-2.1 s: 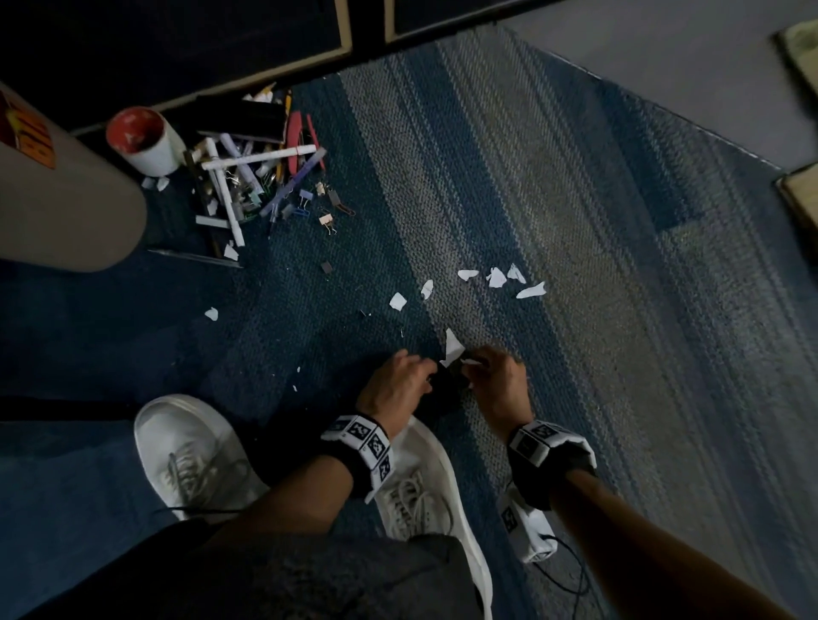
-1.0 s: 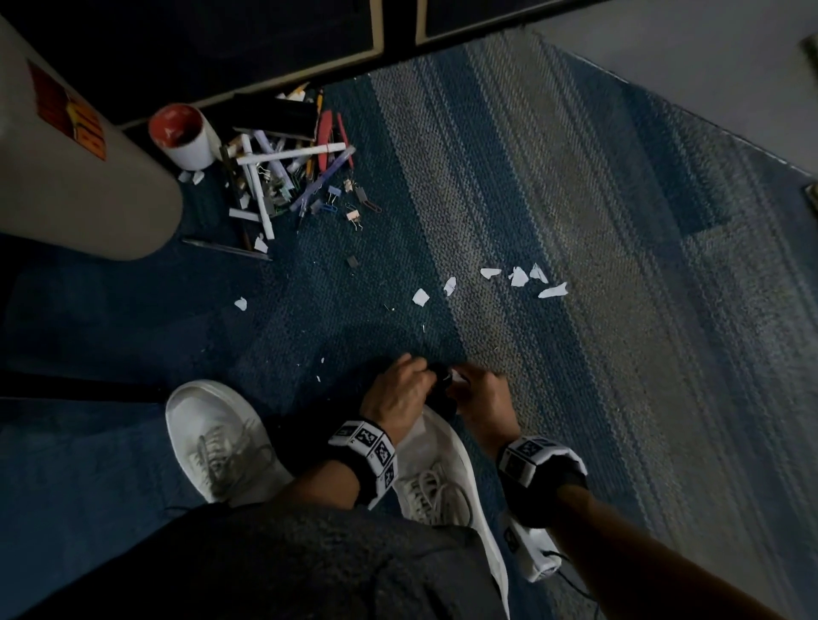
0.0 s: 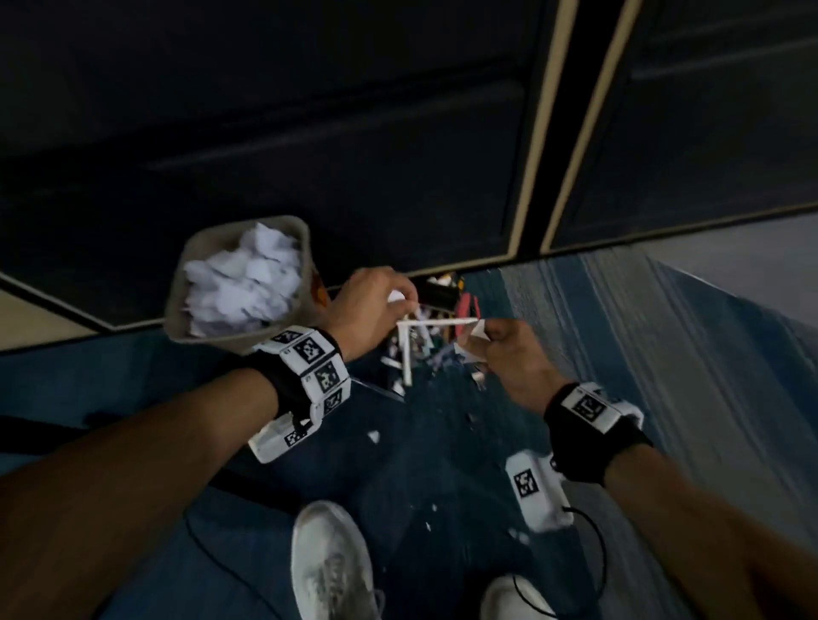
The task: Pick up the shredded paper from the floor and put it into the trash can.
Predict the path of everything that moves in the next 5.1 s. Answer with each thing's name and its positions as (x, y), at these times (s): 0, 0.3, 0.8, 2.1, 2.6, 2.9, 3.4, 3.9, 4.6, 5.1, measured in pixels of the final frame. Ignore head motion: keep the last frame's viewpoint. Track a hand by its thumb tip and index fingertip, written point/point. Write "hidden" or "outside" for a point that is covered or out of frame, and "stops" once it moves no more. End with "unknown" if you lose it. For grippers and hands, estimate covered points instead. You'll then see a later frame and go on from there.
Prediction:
triangular white paper scrap: (478, 331) (317, 219) hidden hidden hidden hidden hidden hidden hidden hidden
small white paper scrap: (396, 295) (215, 243) hidden hidden hidden hidden hidden hidden hidden hidden
small oblong white paper scrap: (608, 455) (608, 455) (608, 455) (608, 455) (608, 455) (606, 456) (604, 454) (478, 432) (468, 374) hidden
jagged white paper scrap: (641, 467) (641, 467) (641, 467) (641, 467) (641, 467) (640, 466) (645, 468) (626, 454) (615, 394) hidden
left hand: (408, 300)/(410, 303) (234, 246)/(243, 246) (274, 224)/(277, 215) (541, 465)/(546, 471) (566, 461)/(567, 464) (595, 458)/(597, 456) (592, 449)/(593, 456) (484, 443)/(483, 433) (469, 381)/(467, 369) (265, 267)/(261, 268)
right hand: (457, 334)/(461, 348) (293, 232)/(310, 243) (329, 247)/(319, 253) (673, 485)/(676, 490) (665, 472)/(668, 483) (639, 470)/(649, 460) (644, 467)/(648, 477) (630, 455)/(629, 459) (605, 391)/(622, 413) (305, 266)/(305, 270)

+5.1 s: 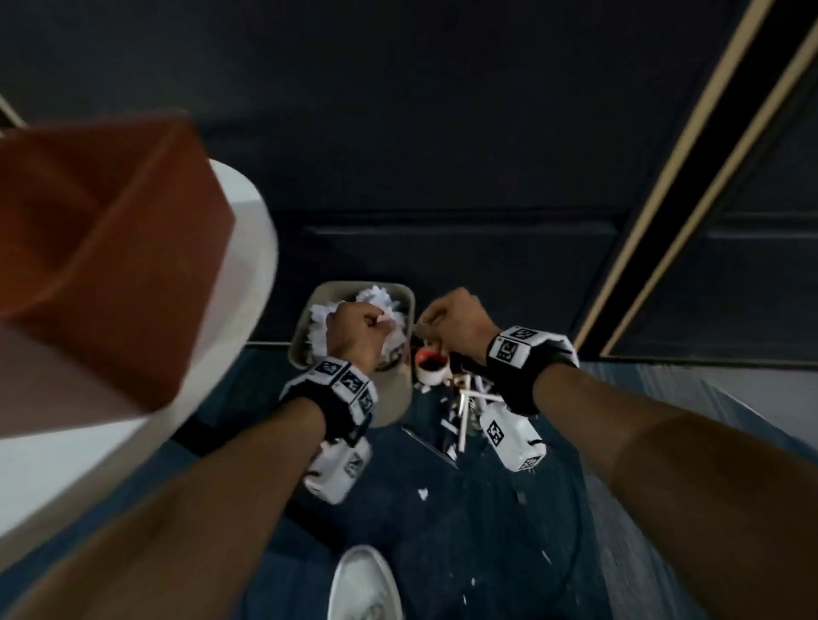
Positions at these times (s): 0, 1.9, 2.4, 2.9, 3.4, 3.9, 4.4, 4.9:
left hand: (389, 322)/(385, 322) (497, 467)/(492, 472) (531, 566)/(538, 532) (515, 540)/(517, 541) outside (485, 533)/(496, 527) (531, 544)/(527, 540) (537, 534)/(541, 531)
right hand: (421, 328)/(422, 332) (577, 463)/(592, 488) (634, 609)/(625, 565) (583, 568)/(590, 570) (546, 566)/(543, 555) (545, 515)/(539, 516) (532, 501)/(528, 506) (561, 544)/(549, 545)

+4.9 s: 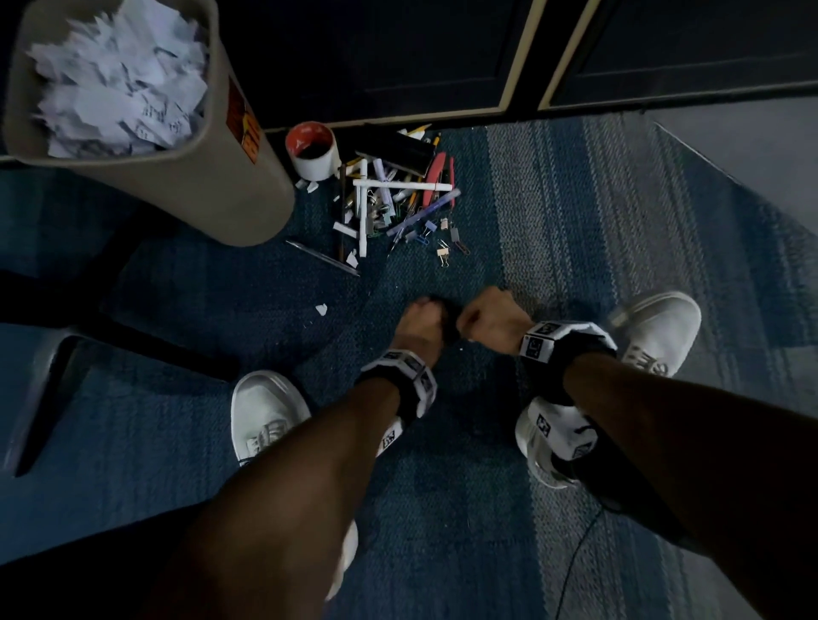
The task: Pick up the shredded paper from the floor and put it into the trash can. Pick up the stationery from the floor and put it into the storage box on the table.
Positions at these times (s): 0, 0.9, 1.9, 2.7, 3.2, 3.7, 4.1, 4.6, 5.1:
white marker with green end: (363, 208) (363, 208) (363, 208) (363, 208) (363, 208) (363, 208) (363, 208) (352, 186) outside
white marker with orange end: (403, 184) (403, 184) (403, 184) (403, 184) (403, 184) (403, 184) (403, 184) (393, 183) outside
left hand: (444, 326)/(450, 322) (356, 352)/(355, 360) unknown
right hand: (468, 331)/(455, 335) (417, 421)/(396, 408) unknown

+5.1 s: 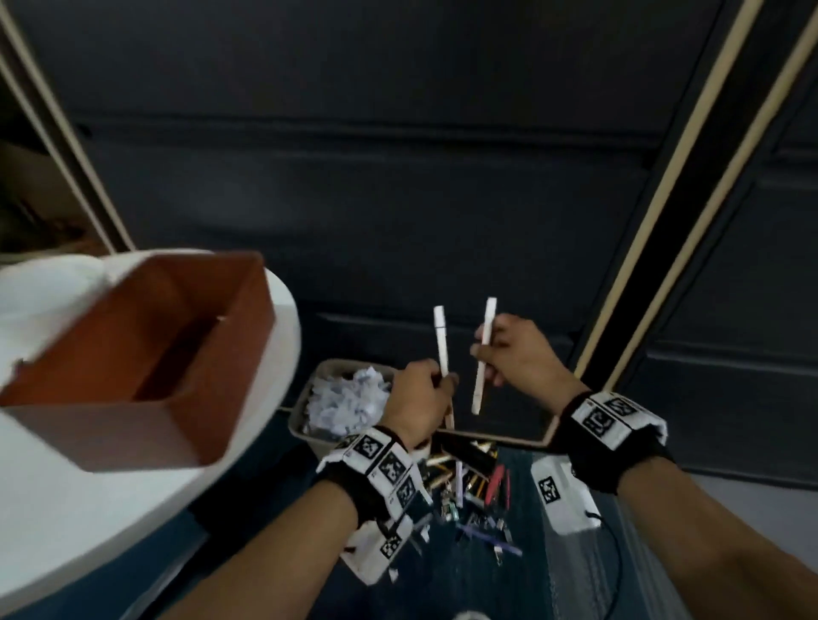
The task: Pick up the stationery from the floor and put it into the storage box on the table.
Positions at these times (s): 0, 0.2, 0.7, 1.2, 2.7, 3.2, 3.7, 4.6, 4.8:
white marker with green end: (444, 358) (352, 240) outside outside stops
white marker with orange end: (484, 355) (428, 219) (22, 209) (5, 301) stops
left hand: (456, 370)/(445, 389) (357, 249)/(353, 272) outside outside outside outside outside outside outside
right hand: (473, 341)/(479, 338) (419, 191)/(417, 213) (38, 195)/(33, 194) (35, 257)/(48, 238) outside outside outside outside outside

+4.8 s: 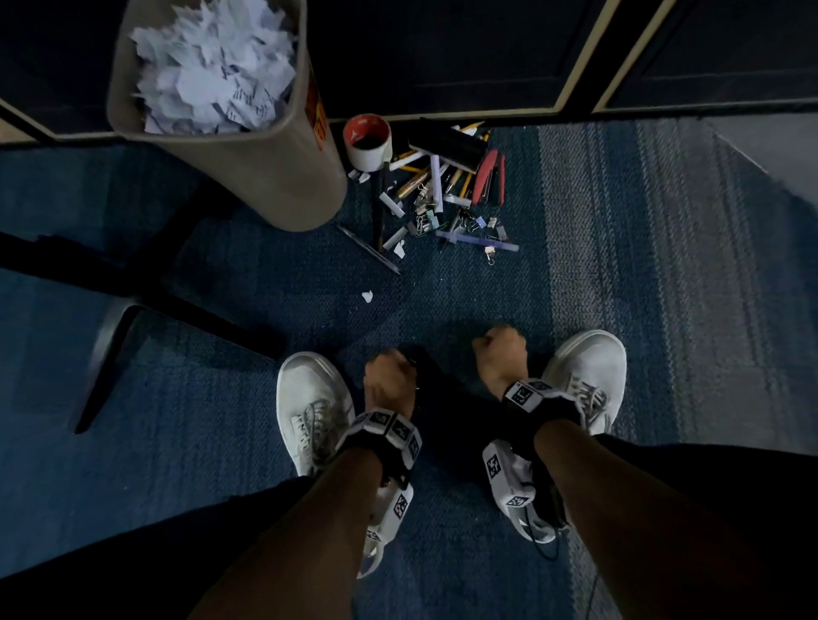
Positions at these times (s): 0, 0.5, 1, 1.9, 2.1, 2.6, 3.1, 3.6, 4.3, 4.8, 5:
dark gray pen: (368, 249) (368, 249) (368, 249) (368, 249) (368, 249) (368, 249) (368, 249) (368, 249) (371, 227) outside hidden
translucent purple pen: (478, 240) (478, 240) (478, 240) (478, 240) (478, 240) (478, 240) (478, 240) (478, 240) (470, 205) outside hidden
left hand: (403, 365)/(405, 377) (414, 365)/(410, 347) (419, 362)/(426, 355) unknown
right hand: (481, 341)/(489, 353) (461, 357)/(468, 363) (469, 340)/(464, 344) outside unknown

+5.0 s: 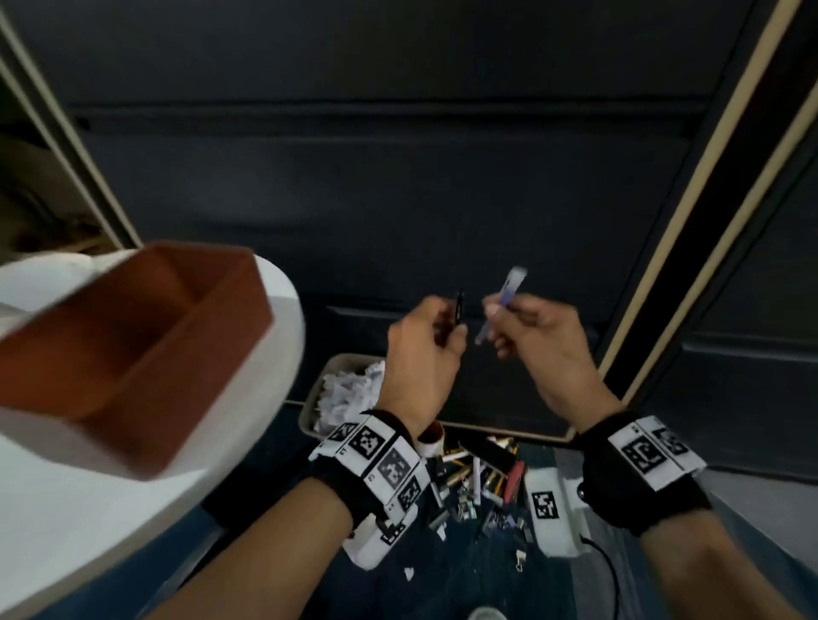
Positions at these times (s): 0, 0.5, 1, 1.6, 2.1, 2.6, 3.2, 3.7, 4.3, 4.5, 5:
dark gray pen: (458, 313) outside outside hidden hidden hidden hidden hidden outside outside hidden
translucent purple pen: (501, 304) outside outside stops
lavender marker: (477, 481) (477, 481) (477, 481) (477, 481) (477, 481) (477, 481) (482, 470) (473, 330) outside outside outside
red stapler: (514, 482) (514, 482) (514, 482) (514, 482) (514, 482) (514, 482) (521, 490) (516, 359) (50, 249) (71, 293) (85, 347)
left hand: (458, 318)/(456, 311) outside outside (55, 160)/(77, 142) (455, 423)/(461, 425) (467, 477)/(464, 491) (485, 478)/(484, 481) (467, 338)/(466, 316) outside outside (123, 191)/(150, 194)
right hand: (488, 301)/(482, 299) (88, 116)/(79, 65) (13, 247)/(2, 232) (210, 231)/(211, 209) (509, 428)/(509, 432) (525, 481)/(535, 487) (510, 488)/(516, 503) (512, 357)/(499, 350) (85, 280)/(156, 290) (111, 313)/(149, 307) (215, 243)/(231, 229)

